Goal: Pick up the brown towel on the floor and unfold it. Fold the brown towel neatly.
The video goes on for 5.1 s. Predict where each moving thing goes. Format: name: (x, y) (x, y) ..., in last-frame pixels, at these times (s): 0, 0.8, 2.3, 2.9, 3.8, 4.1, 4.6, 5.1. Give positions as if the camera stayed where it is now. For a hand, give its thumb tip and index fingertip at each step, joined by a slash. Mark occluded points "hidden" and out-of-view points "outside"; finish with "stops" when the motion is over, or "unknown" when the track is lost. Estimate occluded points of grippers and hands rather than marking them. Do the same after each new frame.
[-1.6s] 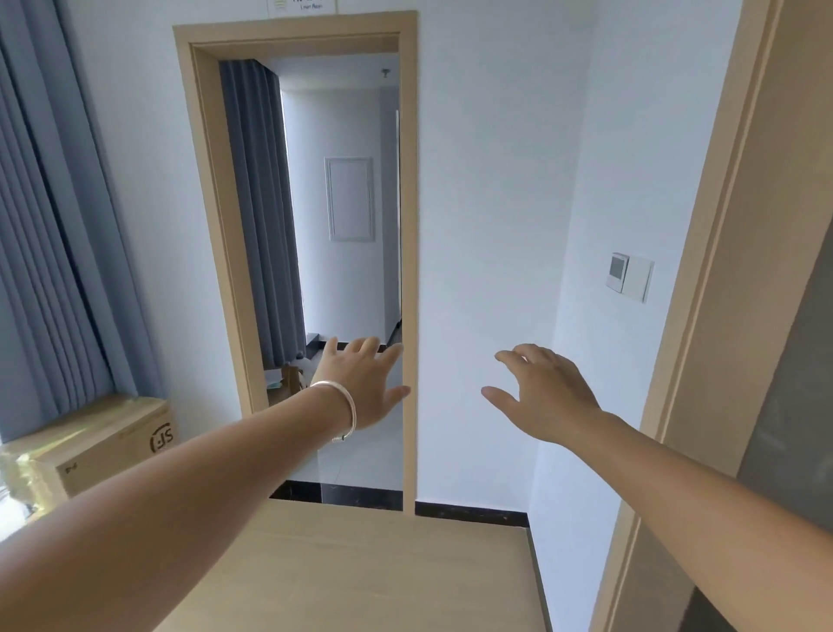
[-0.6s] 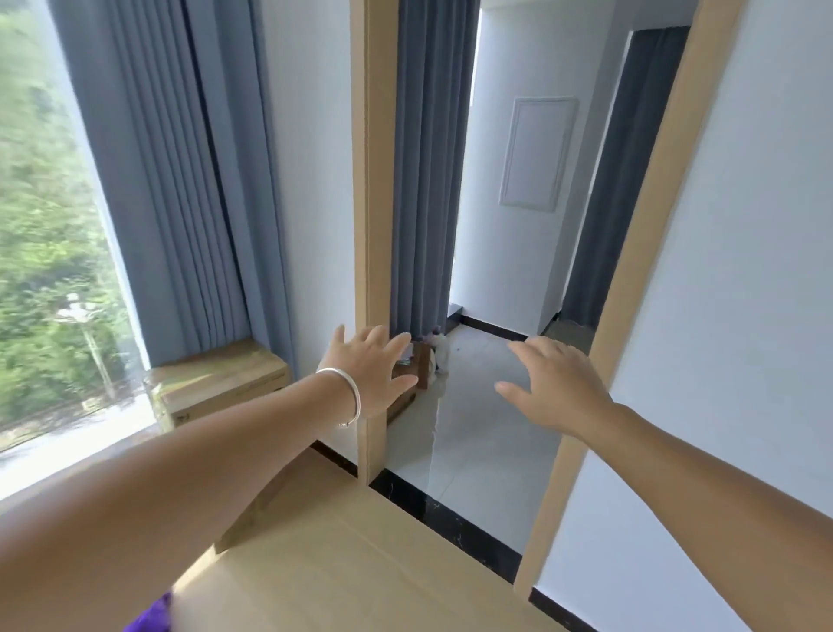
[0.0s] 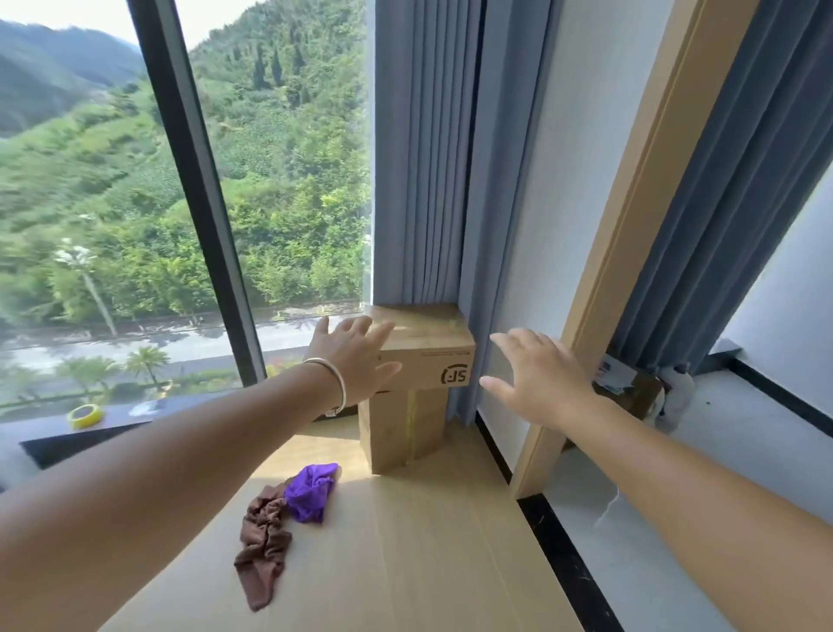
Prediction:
brown towel: (264, 541) (264, 541) (262, 525) (254, 532) outside outside outside outside
left hand: (399, 358)/(392, 315) (272, 408)/(262, 397) (259, 607)/(248, 589) (234, 605)/(233, 600) outside outside outside outside
right hand: (481, 371)/(492, 328) (321, 392)/(317, 372) (289, 543)/(267, 555) (276, 519)/(271, 528) (18, 562)/(36, 555) (22, 555)/(10, 579) (205, 557)/(200, 575) (282, 559)/(287, 566)

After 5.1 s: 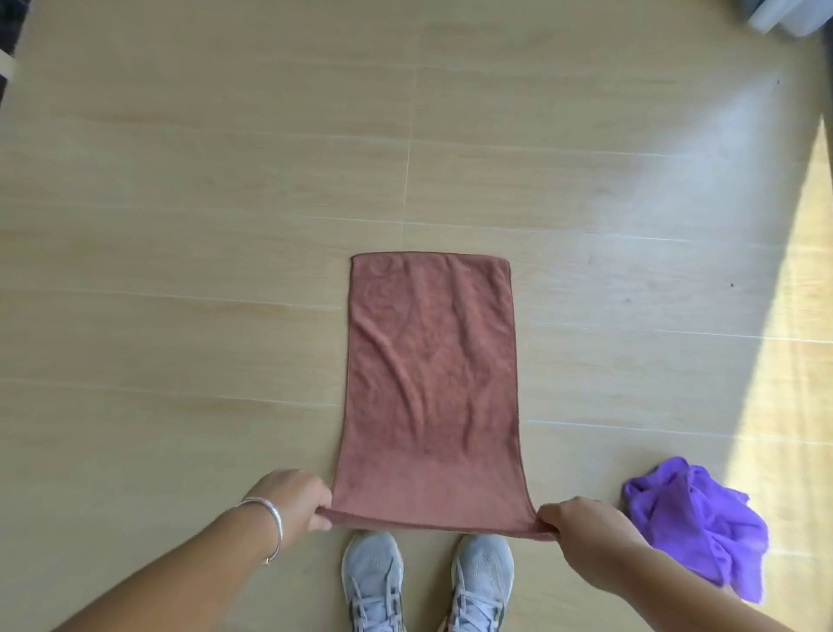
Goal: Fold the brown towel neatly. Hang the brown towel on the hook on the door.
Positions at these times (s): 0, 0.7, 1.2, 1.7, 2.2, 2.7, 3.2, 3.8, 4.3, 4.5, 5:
brown towel: (432, 391) (431, 355) (431, 355) (425, 364) (414, 357) hidden hidden hidden hidden hidden hidden
left hand: (330, 519)/(324, 509) (351, 296)/(347, 271) (381, 456)/(380, 407) (338, 422)/(352, 399) (191, 282)/(238, 275) unknown
right hand: (564, 521)/(547, 524) (516, 308)/(513, 285) (479, 450)/(479, 396) (499, 429)/(496, 405) (631, 310)/(599, 310) unknown

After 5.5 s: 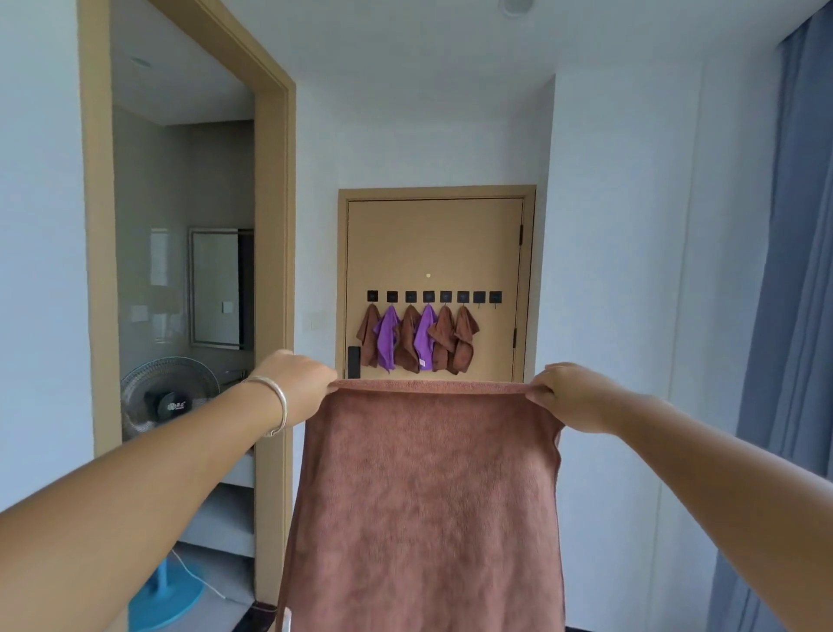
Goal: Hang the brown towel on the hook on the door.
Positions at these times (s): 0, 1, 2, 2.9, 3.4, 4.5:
brown towel: (427, 511) (455, 399) (459, 352) (474, 334) (471, 328) (480, 332)
left hand: (333, 375)/(319, 392) (407, 340)/(398, 347) (427, 322)/(425, 327) (450, 318)/(453, 321) (461, 310)/(471, 305) (477, 332)/(470, 325)
right hand: (528, 385)/(534, 396) (511, 345)/(516, 358) (497, 324)/(499, 332) (508, 314)/(500, 313) (489, 310)/(483, 304) (484, 335)/(483, 331)

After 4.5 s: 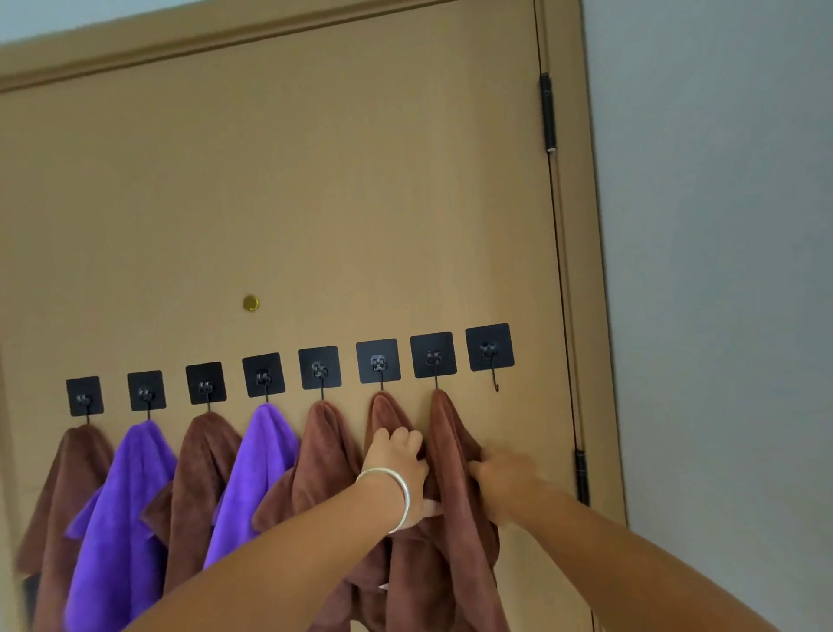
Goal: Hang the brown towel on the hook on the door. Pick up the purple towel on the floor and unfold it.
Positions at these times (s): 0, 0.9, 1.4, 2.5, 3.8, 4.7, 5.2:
brown towel: (462, 508) (434, 546) (434, 546) hidden hidden hidden hidden
left hand: (447, 504)/(418, 460) (467, 440)/(475, 390) (737, 596)/(750, 441) unknown
right hand: (476, 495)/(470, 473) (573, 451)/(560, 411) outside unknown

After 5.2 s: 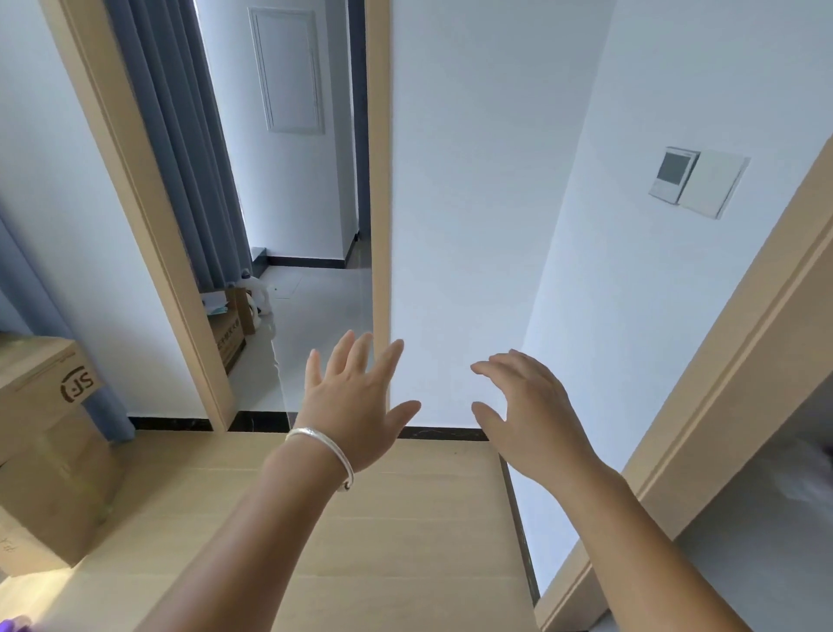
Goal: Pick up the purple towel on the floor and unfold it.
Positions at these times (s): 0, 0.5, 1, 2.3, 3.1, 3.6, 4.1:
purple towel: (8, 625) (8, 625) (8, 625) (8, 625) (8, 625) outside outside
left hand: (416, 393)/(398, 332) (353, 297)/(336, 261) (230, 279)/(203, 254) outside outside outside outside
right hand: (479, 399)/(474, 363) (398, 298)/(394, 277) (274, 268)/(263, 255) outside outside outside outside

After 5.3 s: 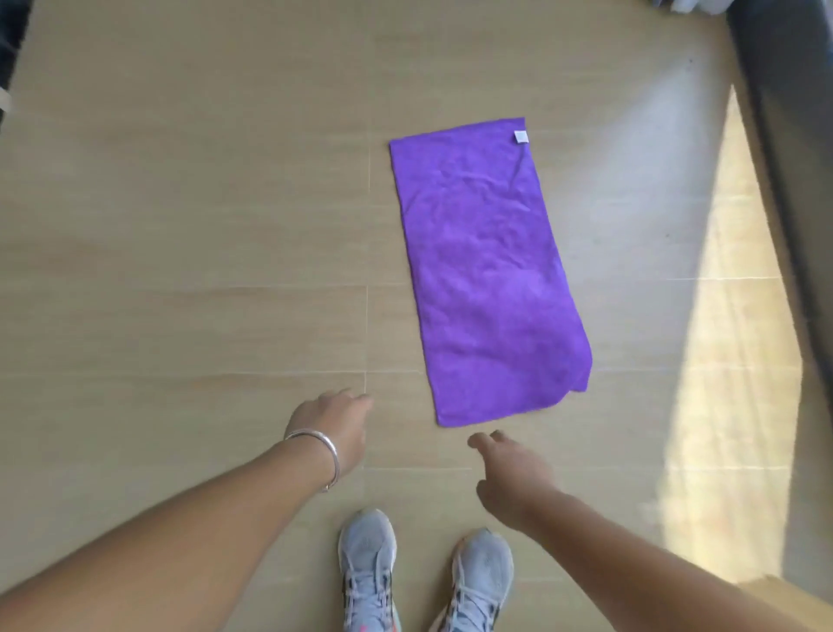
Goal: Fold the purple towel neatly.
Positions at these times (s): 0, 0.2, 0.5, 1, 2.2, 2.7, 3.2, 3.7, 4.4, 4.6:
purple towel: (488, 274) (488, 274) (488, 274) (488, 306) (479, 147) outside (415, 302) (403, 392) (419, 349) (420, 346)
left hand: (353, 422)/(366, 408) (396, 448)/(404, 432) (455, 450)/(460, 423) (447, 418)/(461, 404) outside outside (257, 388)/(276, 381) (298, 479)/(299, 479) (346, 371)/(344, 340) (363, 430)/(369, 390)
right hand: (489, 476)/(468, 439) (519, 452)/(503, 424) (547, 440)/(532, 412) (573, 392)/(567, 384) outside outside (577, 433)/(554, 430) (500, 490)/(493, 496) (480, 386)/(475, 359) (474, 434)/(466, 394)

